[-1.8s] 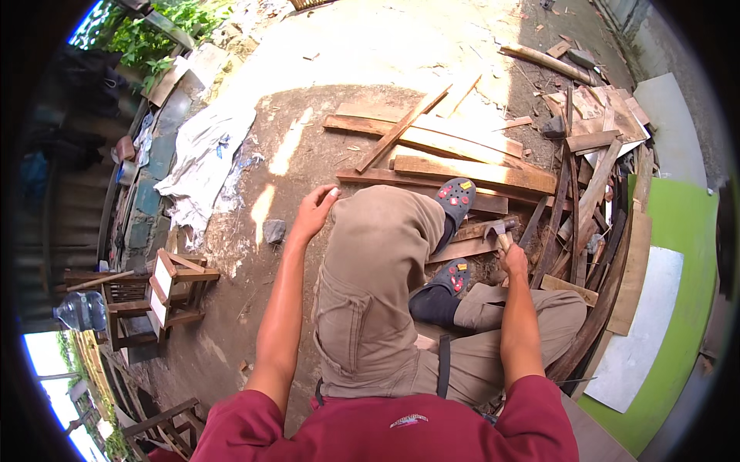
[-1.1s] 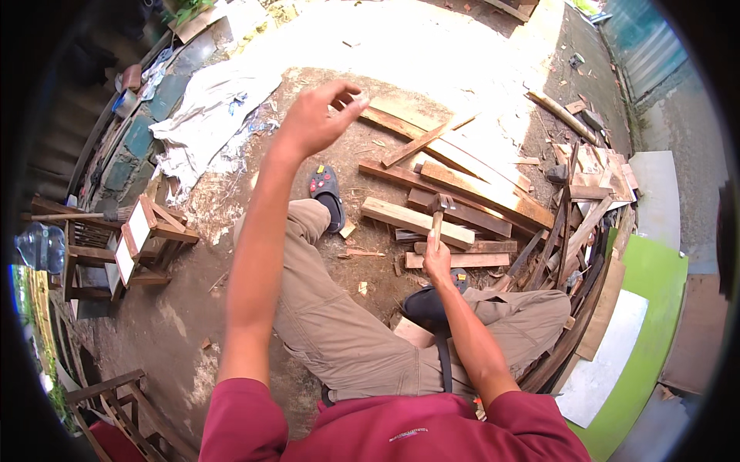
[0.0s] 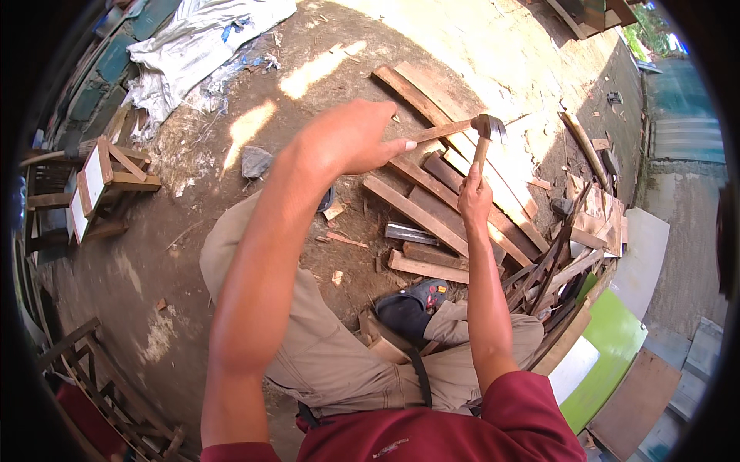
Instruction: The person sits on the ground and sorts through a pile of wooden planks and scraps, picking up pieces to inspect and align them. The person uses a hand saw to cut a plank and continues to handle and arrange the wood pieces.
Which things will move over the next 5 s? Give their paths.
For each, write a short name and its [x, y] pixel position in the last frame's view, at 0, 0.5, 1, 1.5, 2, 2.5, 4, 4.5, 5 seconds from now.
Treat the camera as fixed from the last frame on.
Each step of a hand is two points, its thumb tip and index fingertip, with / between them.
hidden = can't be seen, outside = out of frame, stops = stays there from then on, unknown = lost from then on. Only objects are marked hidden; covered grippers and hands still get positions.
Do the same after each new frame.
claw hammer with wooden handle: [483, 141] [485, 253] [482, 241] [479, 245] [474, 242] [474, 239] [533, 252] [553, 272] [497, 273]
dark stepped wooden beam: [499, 210] [499, 210] [499, 210] [499, 213] [519, 208] [577, 247] [547, 328] [548, 322] [514, 276]
left hand: [409, 147]/[385, 116] [449, 159]/[429, 129] [438, 179]/[428, 159] [450, 187]/[456, 156] [465, 168]/[477, 140] [518, 165]/[525, 122] [596, 259]/[578, 228] [587, 241]/[573, 207] [560, 119]/[522, 119]
right hand: [474, 166]/[462, 185] [474, 264]/[459, 279] [474, 251]/[455, 266] [471, 256]/[451, 270] [466, 254]/[451, 266] [466, 249]/[451, 262] [476, 267]/[498, 260] [526, 270]/[523, 271] [472, 282]/[464, 289]

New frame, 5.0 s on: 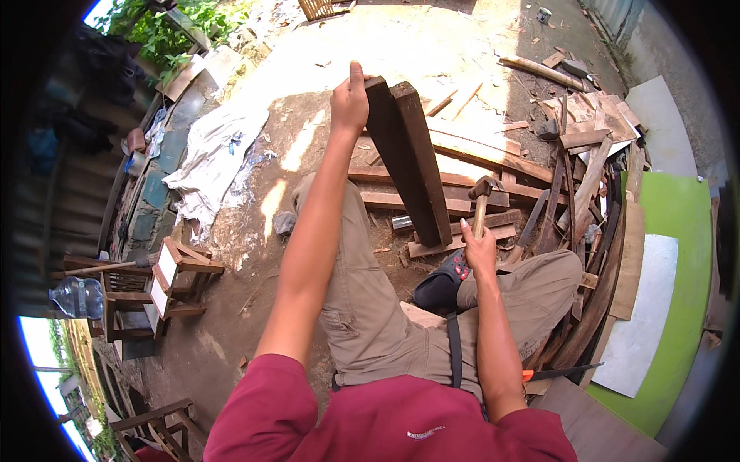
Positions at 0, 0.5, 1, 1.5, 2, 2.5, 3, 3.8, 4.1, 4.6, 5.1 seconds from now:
claw hammer with wooden handle: [482, 202] [476, 227] [476, 229] [479, 210] [427, 201] [444, 199] [529, 157] [529, 165] [594, 184] [624, 163] [512, 202]
dark stepped wooden beam: [410, 162] [390, 168] [388, 173] [393, 171] [399, 132] [417, 129] [456, 180] [454, 158] [453, 165] [426, 169] [441, 159]
left hand: [354, 63]/[370, 81] [310, 75]/[323, 98] [311, 86]/[308, 107] [326, 89]/[321, 107] [373, 71]/[363, 82] [393, 72]/[384, 78] [467, 135]/[448, 105] [465, 159]/[437, 138] [461, 166]/[431, 145] [434, 170]/[409, 153] [450, 154]/[424, 134]
right hand: [461, 221]/[465, 235] [460, 236]/[465, 251] [461, 236]/[464, 250] [460, 228]/[470, 245] [426, 216]/[444, 206] [452, 215]/[471, 203] [464, 174]/[493, 168] [517, 190]/[516, 199] [549, 202]/[538, 169] [573, 196]/[552, 186] [511, 223]/[502, 244]

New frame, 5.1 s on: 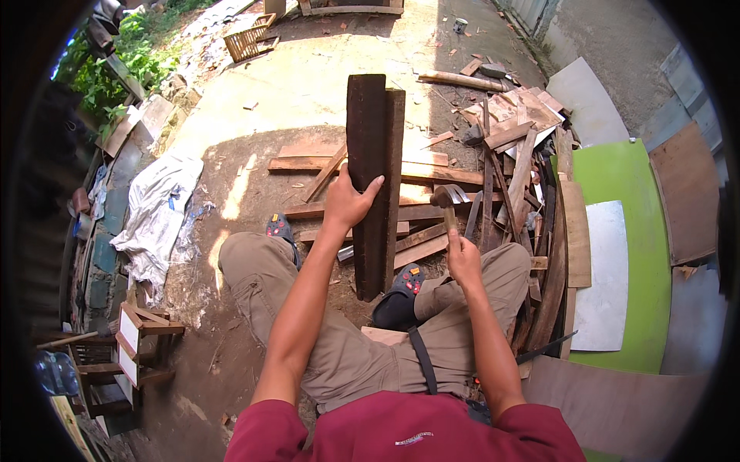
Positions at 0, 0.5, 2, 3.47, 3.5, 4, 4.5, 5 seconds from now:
claw hammer with wooden handle: [450, 211] [451, 242] [428, 251] [526, 233] [533, 241] [531, 294] hidden hidden
dark stepped wooden beam: [376, 185] [290, 167] [315, 190] [448, 149] stops
left hand: [384, 179]/[357, 163] [286, 172]/[280, 161] [254, 186]/[274, 178] [459, 184]/[451, 177] [468, 190]/[461, 182] [549, 227]/[552, 210] [526, 189]/[520, 169] [500, 169]/[488, 159]
right hand: [453, 231]/[448, 252] [440, 250]/[444, 259] [414, 261]/[415, 272] [506, 247]/[488, 254] [518, 254]/[499, 260] [521, 300]/[530, 302] [531, 198]/[532, 203] [523, 190]/[525, 204]

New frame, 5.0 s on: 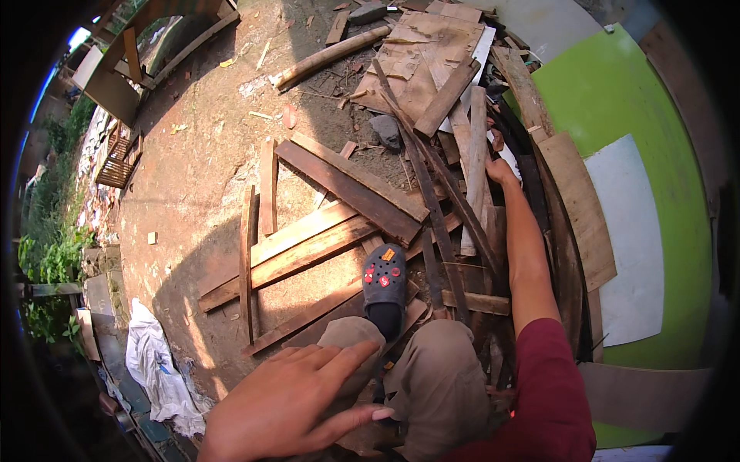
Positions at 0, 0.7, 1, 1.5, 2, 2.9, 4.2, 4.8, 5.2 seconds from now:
short thick brown wooden block: [495, 136] [489, 129] [505, 146] [527, 198] [457, 322] [397, 327] [511, 196] stops
long wide weathered plank: [551, 282] [551, 282] [551, 282] [551, 282] [551, 282] [551, 282] [561, 245] [589, 219] [582, 211]
left hand: [388, 420]/[374, 345] [374, 429]/[365, 356] [369, 402]/[348, 338] [417, 400]/[398, 341] [447, 427]/[456, 364] [344, 414]/[346, 376] [415, 403]/[417, 393] [415, 402]/[419, 395] [400, 403]/[405, 395]
right hand: [481, 155]/[491, 167] [490, 141]/[511, 144] [524, 160]/[523, 171] [583, 319]/[539, 315] [494, 427]/[458, 423] [464, 427]/[441, 417] [549, 343]/[567, 328] [602, 326]/[610, 323] [595, 321]/[600, 322]

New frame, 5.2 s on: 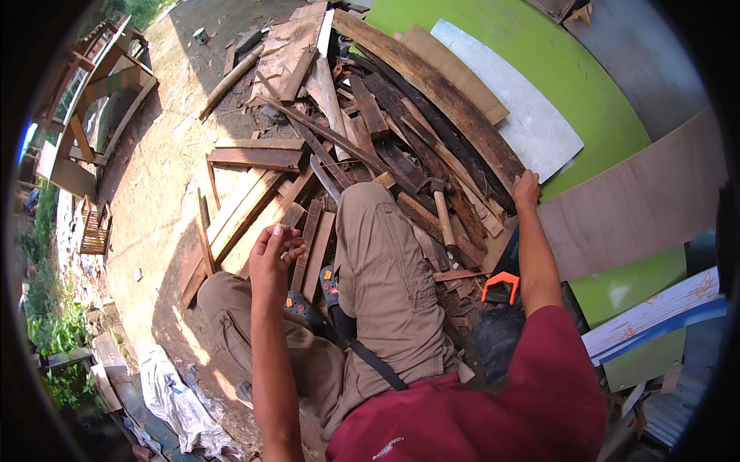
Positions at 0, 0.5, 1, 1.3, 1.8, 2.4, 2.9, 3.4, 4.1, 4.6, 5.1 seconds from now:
long wide weathered plank: [439, 90] [465, 122] stops
rough rotten brown plank: [432, 226] [432, 226] [435, 226] [456, 231] [482, 208] [477, 216] stops
thin notched reddish plank: hidden hidden hidden [394, 225] [394, 225] [394, 225] [392, 220] [429, 216] [456, 210] [489, 164] [429, 142]
left hand: [276, 227]/[287, 228] [272, 228]/[282, 227] [248, 237]/[259, 237] [206, 249]/[217, 244] [213, 251]/[224, 246] [217, 249]/[227, 245] [203, 287]/[210, 284] [214, 273]/[224, 270] [222, 256]/[232, 251] [209, 267]/[221, 263] [160, 345]/[167, 337]
right hand: [516, 175]/[523, 175] [460, 222]/[459, 223] [449, 249]/[461, 233] [467, 235]/[479, 225] [503, 234]/[517, 225] [433, 235]/[439, 232] [393, 254]/[412, 235] [443, 226]/[438, 229] [512, 242]/[506, 248] [504, 202]/[514, 182] [312, 236]/[310, 229]

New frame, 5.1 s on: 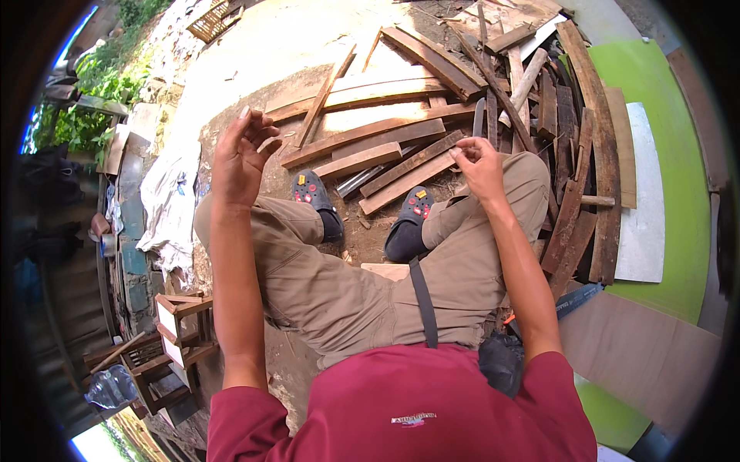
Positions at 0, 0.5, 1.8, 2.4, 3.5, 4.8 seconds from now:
long wooden beam with attached strips: [364, 92] [364, 92] [364, 92] [348, 107] [353, 65] [213, 74]
left hand: [243, 115]/[256, 115] [294, 124]/[286, 122] [276, 143]/[268, 140] [269, 159]/[261, 147] [268, 168]/[262, 159] [156, 150]/[178, 148]
right hand: [455, 152]/[458, 146] [446, 184]/[452, 179] [406, 138]/[418, 124] [393, 116]/[393, 82] [395, 70]/[392, 53] [283, 85]/[282, 64]

